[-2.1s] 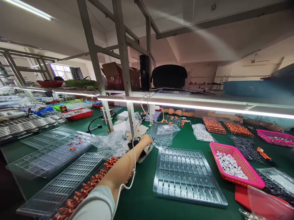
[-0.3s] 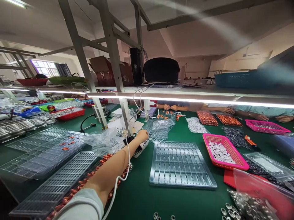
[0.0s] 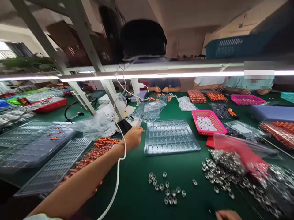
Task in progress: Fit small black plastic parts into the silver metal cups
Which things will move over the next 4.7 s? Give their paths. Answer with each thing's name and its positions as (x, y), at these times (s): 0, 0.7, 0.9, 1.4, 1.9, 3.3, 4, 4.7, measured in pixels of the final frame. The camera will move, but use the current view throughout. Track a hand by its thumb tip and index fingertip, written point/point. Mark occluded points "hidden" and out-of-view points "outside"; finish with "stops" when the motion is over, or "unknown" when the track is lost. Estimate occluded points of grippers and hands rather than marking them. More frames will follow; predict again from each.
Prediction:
bunch of silver metal cups: (166, 188) (166, 188) (166, 188) (166, 188) (166, 188) (155, 185) (153, 181) (158, 178)
left hand: (141, 134)/(145, 134) (199, 213)/(206, 211) outside/(211, 207) (194, 207)/(206, 194) (187, 176)/(189, 175) (149, 162)/(155, 158) (154, 173)/(153, 157) (163, 189)/(169, 183)

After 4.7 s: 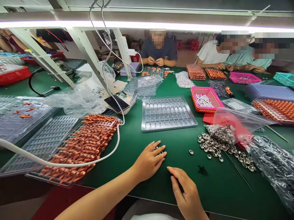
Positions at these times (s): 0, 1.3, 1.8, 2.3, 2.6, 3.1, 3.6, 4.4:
metal tweezers: (239, 171) (239, 171) (239, 171) (239, 171) (237, 167) (240, 174) (232, 174) (229, 177)
silver metal cup: (191, 152) (191, 152) (191, 152) (192, 153) (192, 154) (192, 161) (191, 162) (192, 163)
left hand: (162, 160)/(168, 154) (163, 164)/(163, 145) (161, 153)/(162, 142) (191, 155)/(195, 149) (191, 155)/(193, 153) (191, 162)/(193, 163) stops
right hand: (175, 180)/(168, 170) (173, 181)/(167, 173) (176, 183)/(169, 175) (221, 179)/(220, 174) (242, 172)/(242, 169) (236, 174)/(237, 171) (224, 171)/(225, 170) (218, 174)/(220, 171)

